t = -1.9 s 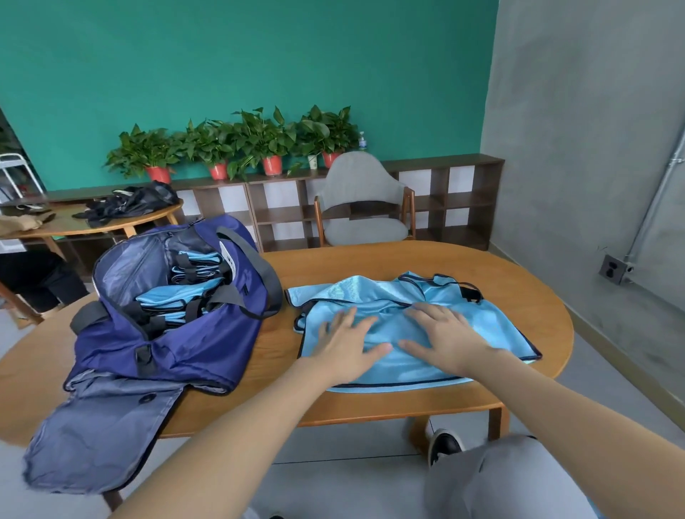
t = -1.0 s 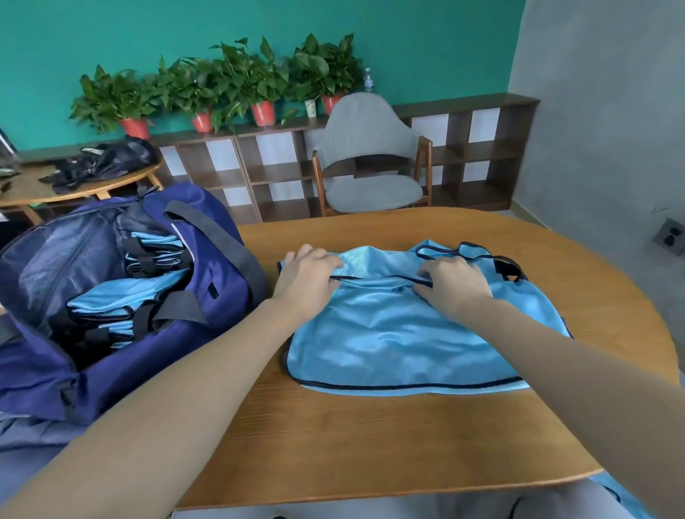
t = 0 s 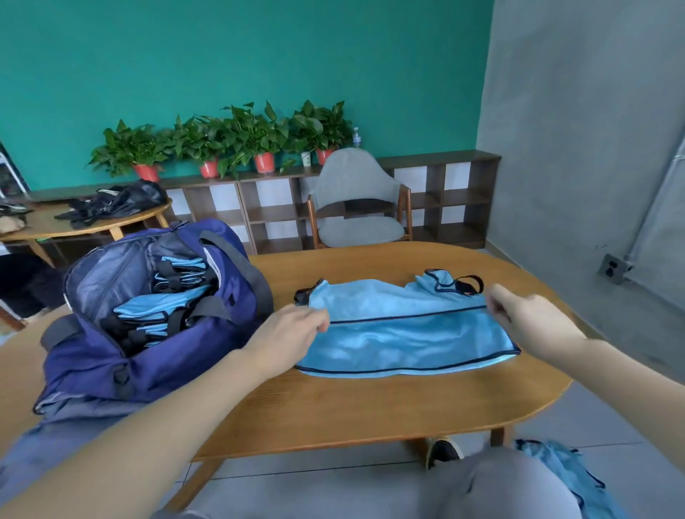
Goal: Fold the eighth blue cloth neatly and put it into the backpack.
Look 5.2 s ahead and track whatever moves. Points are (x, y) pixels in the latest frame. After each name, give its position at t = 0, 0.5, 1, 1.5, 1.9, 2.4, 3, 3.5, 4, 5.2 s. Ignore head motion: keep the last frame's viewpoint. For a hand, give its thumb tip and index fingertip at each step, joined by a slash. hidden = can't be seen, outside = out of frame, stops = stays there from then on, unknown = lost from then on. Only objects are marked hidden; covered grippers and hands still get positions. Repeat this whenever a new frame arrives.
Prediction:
light blue cloth vest with black trim: (398, 325) (397, 331) (396, 331) (396, 332) (397, 329) (385, 274) (365, 72) (315, 54) (353, 139) (367, 224)
left hand: (306, 330)/(315, 334) (329, 380)/(328, 360) (309, 368)/(311, 368) (316, 375)/(318, 372) (316, 358)/(314, 360) (271, 191)/(271, 196) outside outside outside (207, 153)/(221, 150)
right hand: (502, 314)/(498, 313) (482, 367)/(477, 360) (493, 367)/(495, 363) (493, 368)/(496, 362) (492, 364)/(491, 356) (497, 206)/(491, 205) outside outside outside (522, 127)/(519, 139)

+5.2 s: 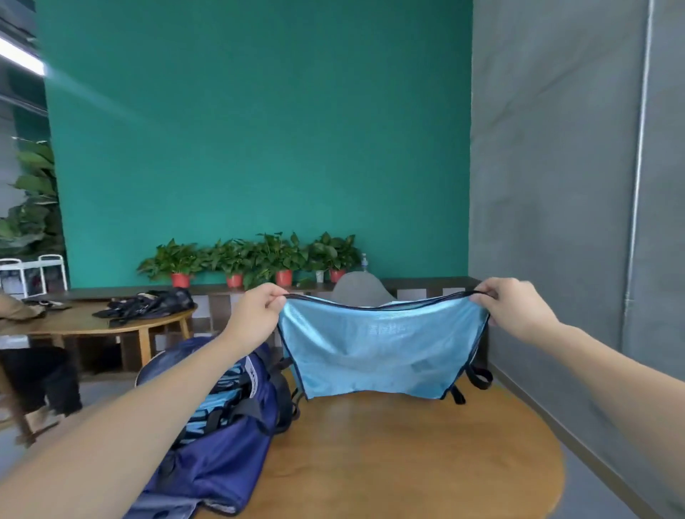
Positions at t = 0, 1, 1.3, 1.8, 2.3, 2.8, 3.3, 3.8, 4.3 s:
light blue cloth vest with black trim: (380, 349) (398, 468) (396, 471) (417, 490) (406, 482) (401, 470) (406, 472) (402, 460) (408, 459)
left hand: (280, 296)/(287, 293) (309, 422)/(309, 425) (311, 418)/(312, 423) (326, 415)/(331, 417) (312, 411)/(315, 406) (315, 401)/(315, 392) (322, 410)/(318, 393) (315, 397)/(313, 388) (322, 410)/(312, 393)
right hand: (475, 295)/(475, 301) (453, 410)/(453, 413) (457, 420)/(457, 421) (486, 412)/(486, 420) (456, 410)/(460, 415) (462, 394)/(465, 402) (457, 401)/(464, 415) (459, 396)/(462, 401) (466, 401)/(473, 399)

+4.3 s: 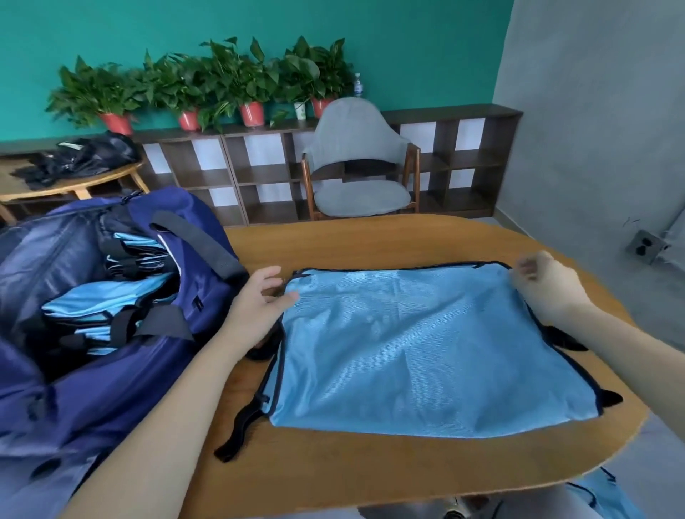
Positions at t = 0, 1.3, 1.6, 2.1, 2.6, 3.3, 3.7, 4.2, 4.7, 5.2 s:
light blue cloth vest with black trim: (417, 349) (424, 350) (422, 349) (411, 348) (427, 331) (406, 334) (405, 344) (408, 368) (416, 369) (420, 374)
left hand: (296, 294)/(281, 271) (234, 422)/(254, 384) (212, 416)/(245, 378) (346, 379)/(323, 337) (329, 300)/(323, 271) (364, 289)/(347, 269) (373, 379)/(374, 360) (348, 484)/(344, 441) (308, 452)/(326, 428) (288, 441)/(328, 425)
right hand: (507, 272)/(516, 268) (347, 379)/(356, 340) (347, 377)/(356, 339) (427, 366)/(440, 326) (445, 344)/(462, 319) (419, 361)/(421, 328) (415, 370)/(423, 337) (503, 454)/(496, 432) (515, 498)/(500, 427) (444, 509)/(440, 454)

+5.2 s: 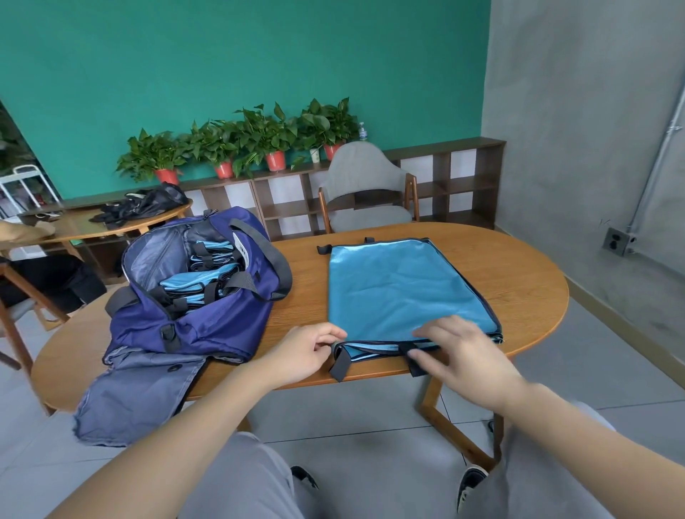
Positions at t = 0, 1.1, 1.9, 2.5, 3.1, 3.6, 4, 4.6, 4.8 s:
light blue cloth vest with black trim: (400, 293) (398, 296) (398, 294) (396, 295) (397, 299) (397, 307) (399, 325) (390, 319) (390, 317)
left hand: (323, 346)/(347, 336) (343, 332)/(343, 343) (351, 340)/(354, 345) (344, 352)/(344, 346) (338, 363)/(336, 355) (324, 350)/(322, 353) (315, 301)/(312, 307) (321, 284)/(319, 288) (321, 283)/(317, 283)
right hand: (413, 352)/(414, 337) (350, 379)/(361, 360) (351, 396)/(347, 383) (446, 341)/(444, 335) (462, 364)/(455, 343) (462, 362)/(465, 360) (450, 290)/(456, 296) (413, 273)/(420, 273) (413, 273)/(421, 272)

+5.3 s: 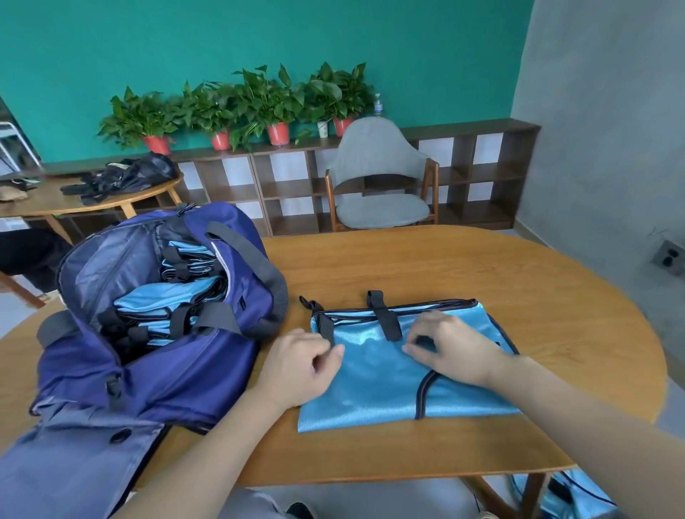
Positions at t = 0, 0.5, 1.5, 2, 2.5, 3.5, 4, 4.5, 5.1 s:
light blue cloth vest with black trim: (401, 367) (402, 366) (421, 377) (403, 362) (404, 356) (425, 402) (430, 403) (421, 364) (420, 360)
left hand: (336, 340)/(310, 363) (355, 348)/(346, 314) (363, 331)/(360, 310) (347, 311)/(349, 295) (402, 389)/(402, 363) (376, 475)/(366, 461) (358, 372)/(351, 379) (367, 320)/(366, 307) (374, 325)/(377, 313)
right hand: (405, 347)/(409, 348) (388, 345)/(374, 306) (394, 315)/(416, 313) (397, 324)/(420, 302) (424, 389)/(419, 369) (495, 486)/(488, 467) (482, 367)/(487, 367) (447, 321)/(464, 326) (440, 310)/(450, 313)

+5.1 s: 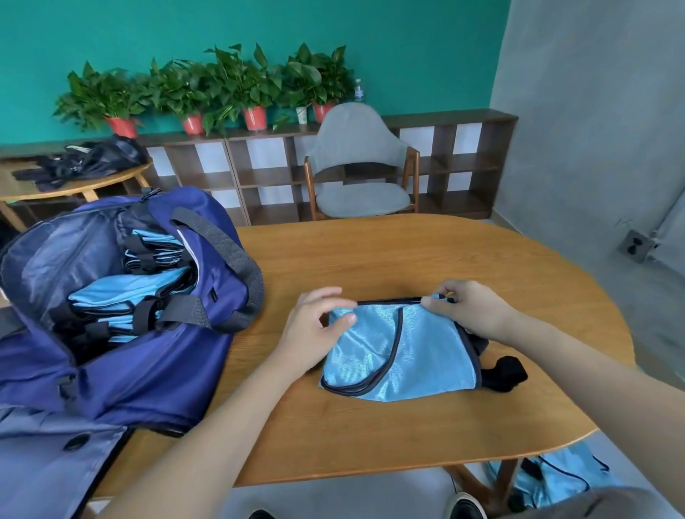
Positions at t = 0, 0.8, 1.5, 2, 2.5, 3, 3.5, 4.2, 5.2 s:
light blue cloth vest with black trim: (400, 350) (379, 342) (383, 331) (382, 329) (378, 328) (359, 345) (376, 361) (379, 363) (361, 352)
left hand: (353, 315)/(356, 304) (332, 338)/(313, 370) (351, 365)/(355, 356) (334, 358)/(344, 355) (333, 353)/(337, 343) (330, 340)/(324, 325) (332, 334)/(330, 332) (328, 351)/(348, 350) (337, 359)/(346, 360)
right hand: (420, 299)/(431, 303) (395, 346)/(404, 315) (379, 394)/(380, 370) (384, 380)/(385, 379) (381, 396)/(384, 355) (395, 360)/(405, 367) (408, 339)/(414, 355) (410, 331)/(428, 339) (370, 355)/(394, 349)

